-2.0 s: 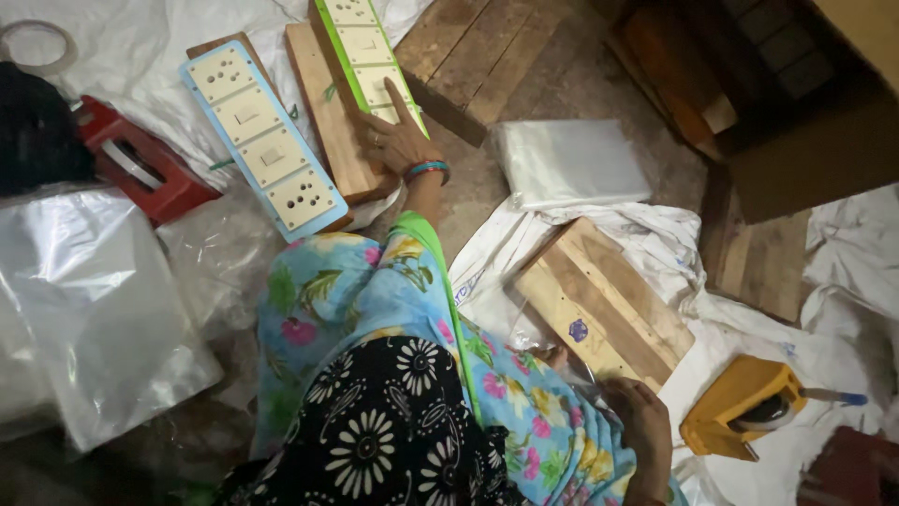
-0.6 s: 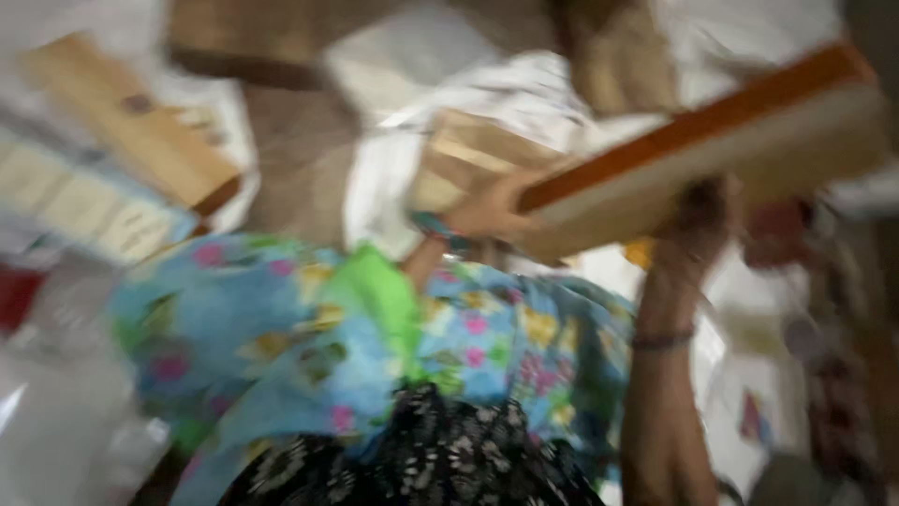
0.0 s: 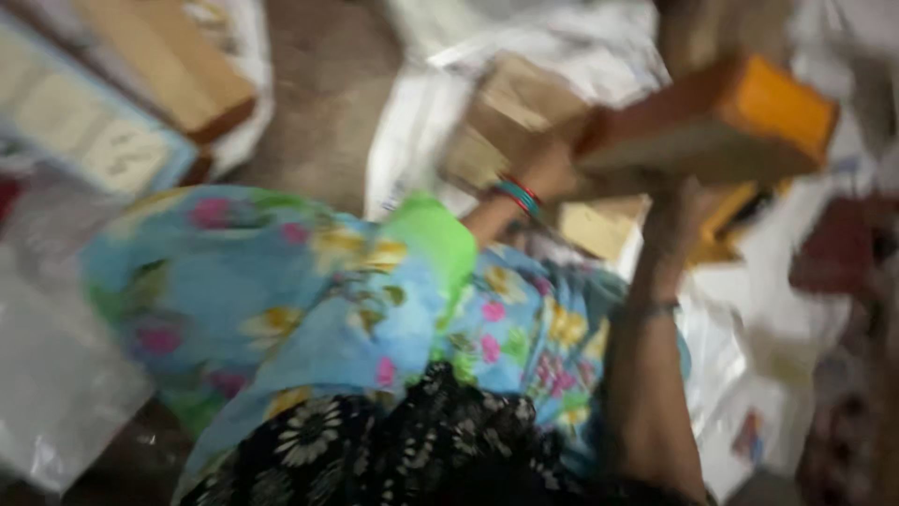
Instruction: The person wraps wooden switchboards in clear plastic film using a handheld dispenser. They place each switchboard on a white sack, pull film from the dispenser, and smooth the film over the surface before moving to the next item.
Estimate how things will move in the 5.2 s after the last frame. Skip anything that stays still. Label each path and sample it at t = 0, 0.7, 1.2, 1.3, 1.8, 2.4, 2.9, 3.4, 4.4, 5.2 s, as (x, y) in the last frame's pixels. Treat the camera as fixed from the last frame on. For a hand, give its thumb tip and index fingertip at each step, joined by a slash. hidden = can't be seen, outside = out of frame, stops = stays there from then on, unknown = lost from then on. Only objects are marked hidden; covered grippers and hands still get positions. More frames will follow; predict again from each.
wooden switchboard with green-edged faceplate: (695, 129) (635, 124) (655, 147) stops
clear plastic bag: (524, 229) (524, 229) (523, 228) (541, 229) (622, 304) (625, 241) (672, 255) (672, 281) (710, 449) (716, 368)
left hand: (602, 179)/(599, 104) (537, 181)/(532, 89) (520, 220)/(503, 188) (540, 233)/(531, 196) (606, 285)/(635, 236) (548, 196)/(566, 193) (472, 164)/(475, 169) (510, 219)/(503, 219) (701, 399)/(738, 396) (746, 365)/(732, 342)
right hand: (684, 169)/(689, 146) (589, 199)/(603, 182) (560, 222)/(560, 216) (596, 215)/(596, 217) (739, 256)/(732, 254) (760, 256)/(763, 270) outside (874, 381)/(873, 367) (847, 444)/(847, 429) (772, 384)/(823, 328)

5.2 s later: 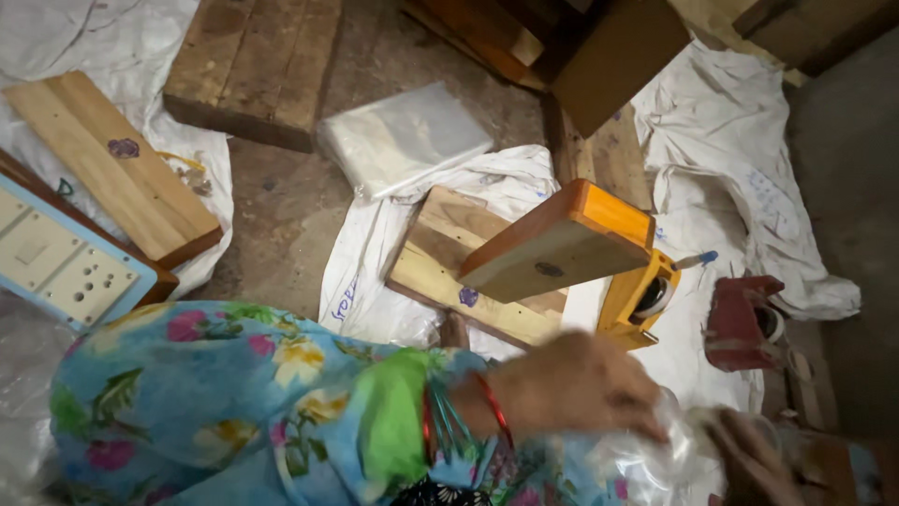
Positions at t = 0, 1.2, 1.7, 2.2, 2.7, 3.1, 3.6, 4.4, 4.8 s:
wooden switchboard with green-edged faceplate: (555, 249) (555, 249) (555, 249) (570, 231) (571, 278) (567, 281) (569, 279) (562, 288) (564, 297)
clear plastic bag: (660, 457) (581, 316) (567, 225) (560, 242) (569, 302) (561, 302) (569, 295) (562, 304) (574, 325)
left hand: (658, 434)/(648, 417) (597, 239)/(607, 261) (575, 170)/(568, 180) (563, 178)/(556, 179) (542, 247)/(539, 245) (534, 235)/(532, 243) (549, 237)/(541, 238) (536, 238)/(529, 244) (550, 260)/(543, 260)
right hand: (697, 461)/(722, 404) (684, 360)/(693, 339) (647, 233)/(646, 234) (638, 226)/(637, 225) (624, 267)/(621, 271) (623, 280)/(616, 284) (632, 278)/(630, 285) (618, 281)/(612, 285) (622, 283)/(616, 290)

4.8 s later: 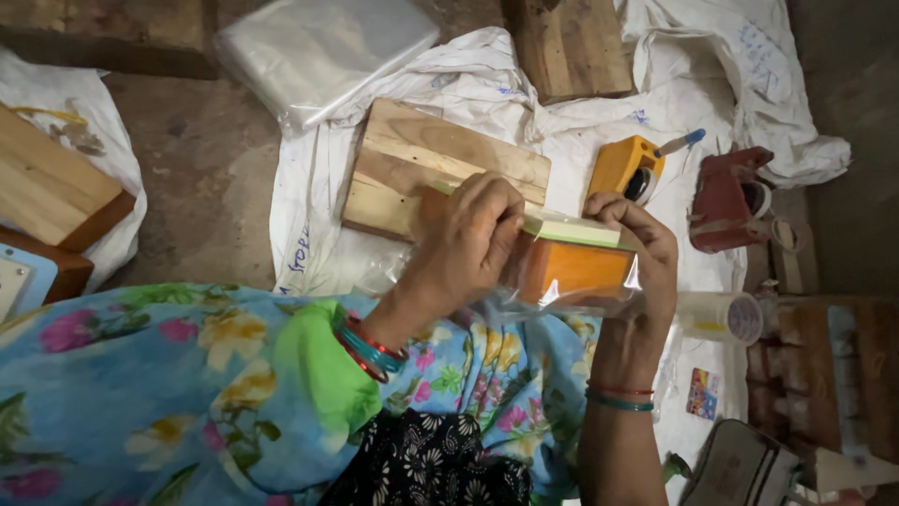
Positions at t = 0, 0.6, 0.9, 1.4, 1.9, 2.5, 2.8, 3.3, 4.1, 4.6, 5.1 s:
wooden switchboard with green-edged faceplate: (541, 260) (533, 158) (556, 132) (532, 164) (536, 192) (563, 200) (569, 193) (568, 184) (565, 180) (543, 183) (523, 191)
clear plastic bag: (555, 284) (549, 156) (569, 130) (544, 159) (551, 189) (575, 200) (582, 189) (584, 181) (580, 176) (559, 176) (550, 185)
left hand: (520, 213)/(511, 213) (492, 104)/(489, 101) (490, 94)/(487, 87) (484, 103)/(481, 106) (510, 127)/(508, 127) (510, 136)/(507, 147) (495, 141)/(495, 146) (497, 142)/(492, 147) (477, 157)/(474, 156) (478, 146)/(483, 155) (483, 158)/(482, 166)
right hand: (609, 223)/(602, 229) (586, 162)/(587, 146) (605, 140)/(595, 128) (594, 147)/(599, 132) (602, 216)/(594, 198) (631, 227)/(616, 195) (617, 208)/(610, 180) (607, 184)/(600, 166) (574, 175)/(571, 166) (559, 179)/(556, 174) (544, 206)/(544, 197)

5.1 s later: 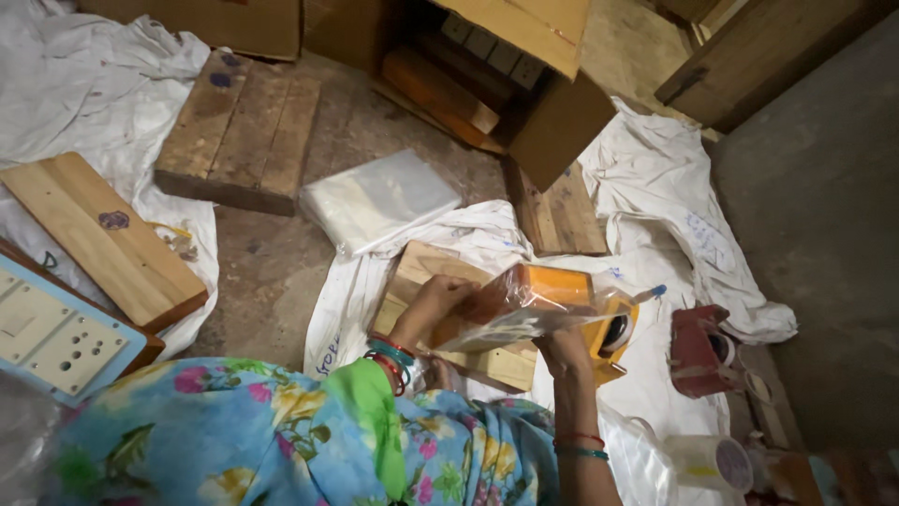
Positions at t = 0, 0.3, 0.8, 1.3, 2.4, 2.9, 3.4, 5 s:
wooden switchboard with green-edged faceplate: (508, 309) (515, 315) (506, 318) (512, 313) (479, 263) (484, 278) (489, 282) (519, 260)
clear plastic bag: (531, 305) (533, 306) (524, 310) (530, 307) (492, 261) (500, 275) (504, 275) (522, 259)
left hand: (474, 287)/(474, 294) (479, 301)/(477, 306) (468, 305)/(468, 305) (468, 302)/(477, 291) (426, 265)/(436, 265) (431, 291)/(433, 270) (416, 250)/(434, 236) (509, 251)/(471, 227)
right hand: (530, 324)/(529, 316) (541, 307)/(537, 305) (538, 306)/(532, 305) (531, 314)/(528, 311) (486, 303)/(489, 282) (489, 310)/(487, 297) (510, 307)/(503, 300) (550, 266)/(546, 254)

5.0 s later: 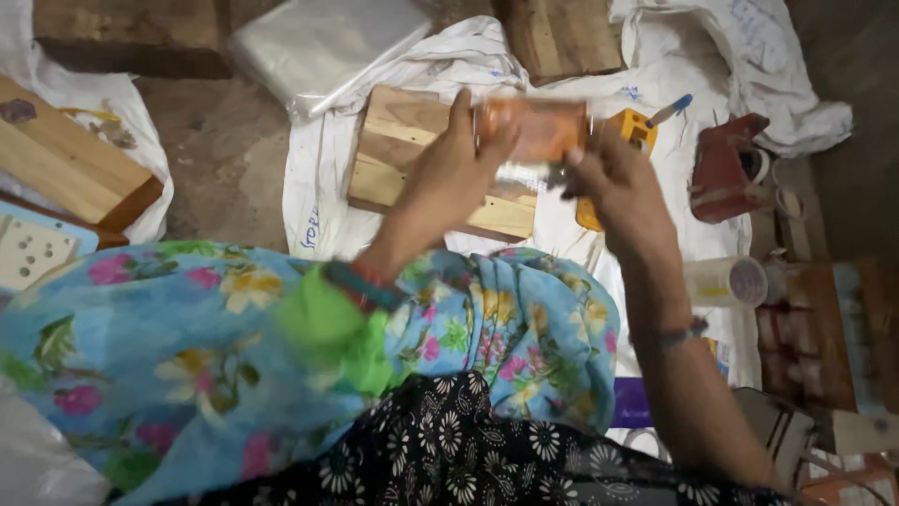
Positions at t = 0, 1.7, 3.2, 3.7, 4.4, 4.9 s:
wooden switchboard with green-edged faceplate: (523, 141) (507, 90) (486, 168) (494, 175) stops
clear plastic bag: (527, 138) (507, 99) (478, 167) (494, 175) stops
left hand: (508, 129)/(457, 91) (529, 33)/outside (383, 136)/(378, 143) (394, 136)/(380, 136) (409, 147)/(349, 89) (414, 139)/(349, 84)
right hand: (566, 149)/(562, 128) (617, 97)/(628, 2) (522, 188)/(520, 149) (608, 179)/(601, 180) (612, 164)/(608, 171) (523, 176)/(528, 153)

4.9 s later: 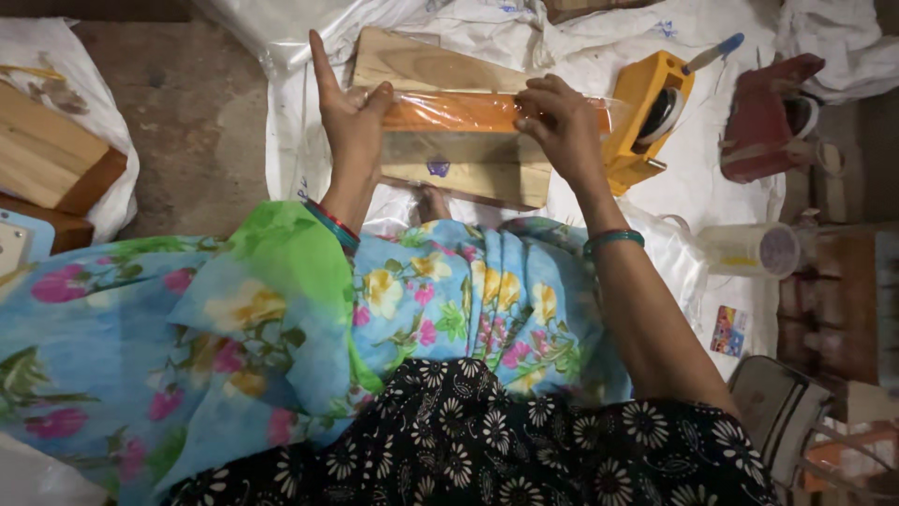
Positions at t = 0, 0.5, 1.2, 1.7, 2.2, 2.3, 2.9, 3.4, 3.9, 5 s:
clear plastic bag: (489, 121) (481, 121) (480, 112) (476, 119) (472, 119) (470, 120) (483, 118) (479, 118) (474, 118) (470, 112)
left hand: (390, 91)/(308, 31) (390, 95)/(315, 38) (496, 97)/(495, 94) (487, 113)/(489, 102) (486, 119)/(489, 112) (490, 121)/(490, 112) (487, 130)/(491, 109) (497, 130)/(494, 105) (494, 127)/(490, 106) (487, 130)/(494, 99)
right hand: (517, 126)/(520, 100) (520, 115)/(520, 97) (509, 106)/(521, 100) (506, 123)/(506, 105) (512, 133)/(510, 117) (512, 134)/(509, 119) (645, 136)/(643, 128) (658, 136)/(652, 137) (654, 173)/(650, 174) (512, 107)/(526, 98)

